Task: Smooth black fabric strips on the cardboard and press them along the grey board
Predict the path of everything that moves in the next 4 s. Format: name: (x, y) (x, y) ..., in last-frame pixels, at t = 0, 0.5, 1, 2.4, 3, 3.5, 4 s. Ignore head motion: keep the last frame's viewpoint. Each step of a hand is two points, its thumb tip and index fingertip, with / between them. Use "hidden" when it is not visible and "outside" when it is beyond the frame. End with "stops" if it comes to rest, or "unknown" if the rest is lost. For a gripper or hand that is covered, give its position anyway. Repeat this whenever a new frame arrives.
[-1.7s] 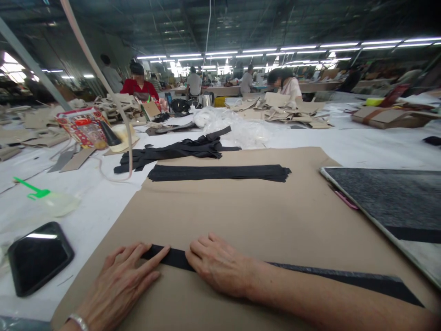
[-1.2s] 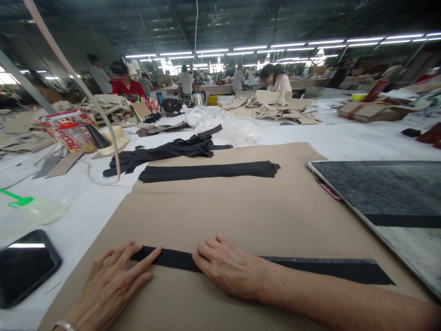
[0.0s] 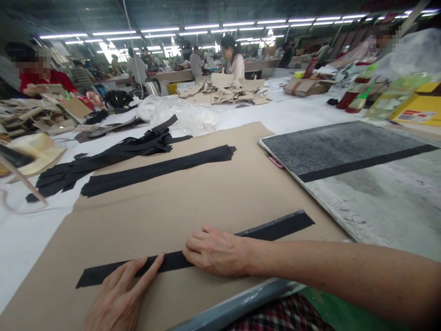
black fabric strip: (205, 252) (201, 257) (198, 258) (218, 254) (227, 255) (228, 254) (231, 255)
right hand: (194, 259)/(196, 258) (217, 255)/(216, 255) (233, 252)/(229, 252) (279, 245)/(275, 245) (296, 245)/(287, 241) (317, 240)/(306, 237) (343, 232)/(325, 228)

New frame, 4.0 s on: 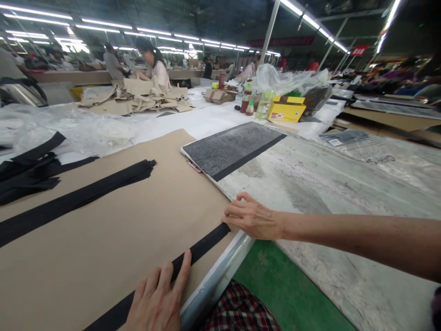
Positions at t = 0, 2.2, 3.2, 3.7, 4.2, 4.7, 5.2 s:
black fabric strip: (122, 312) outside outside outside outside outside outside
right hand: (234, 220)/(224, 221) (182, 323)/(167, 299) (163, 277)/(171, 276) (162, 274)/(170, 274) (164, 261)/(167, 260) (166, 269)/(169, 268) (166, 261)/(169, 261)

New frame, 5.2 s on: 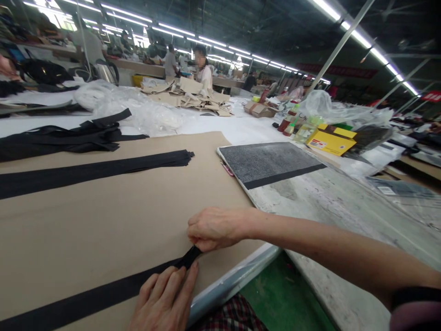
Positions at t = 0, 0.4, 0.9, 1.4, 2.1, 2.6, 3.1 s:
black fabric strip: (55, 314) (39, 321) (72, 323) (78, 320) (195, 268) (170, 304) (87, 315)
left hand: (183, 292)/(198, 267) (179, 267)/(181, 244) (198, 255)/(194, 264) (190, 263)/(189, 262) (197, 261)/(200, 253) (191, 241)/(188, 244) (185, 303)/(198, 280)
right hand: (201, 244)/(202, 246) (202, 247)/(202, 250) (204, 253)/(197, 242) (198, 267)/(200, 266) (207, 269)/(206, 271) (211, 274)/(215, 269) (227, 261)/(228, 259)

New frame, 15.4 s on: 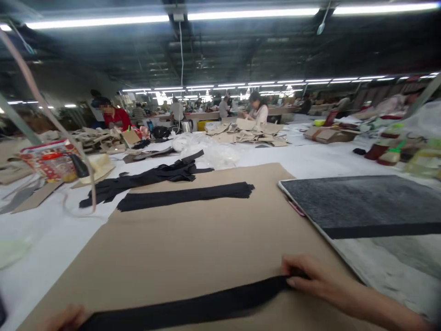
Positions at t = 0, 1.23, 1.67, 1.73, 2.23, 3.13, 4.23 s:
black fabric strip: (193, 310) (188, 195) (199, 195) stops
black fabric strip: (389, 231) (389, 231) (389, 231) (389, 231) (439, 228) (414, 226) outside
right hand: (291, 279)/(291, 282) (238, 190)/(239, 186) (264, 196)/(259, 195) (281, 201)/(276, 201) (343, 235)/(340, 234) (428, 228)/(420, 225) outside/(429, 221)

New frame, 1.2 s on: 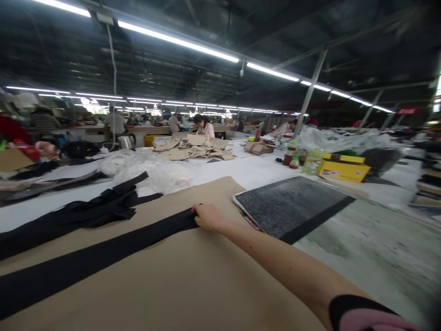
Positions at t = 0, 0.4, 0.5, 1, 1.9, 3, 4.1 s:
black fabric strip: (110, 251) (144, 228) stops
black fabric strip: (322, 218) (322, 218) (322, 218) (329, 215) (318, 217) (353, 230) outside
right hand: (189, 218)/(190, 213) (218, 221)/(212, 221) (234, 222)/(229, 223) (286, 242)/(284, 241) (327, 220)/(323, 219) (354, 233)/(346, 232) outside

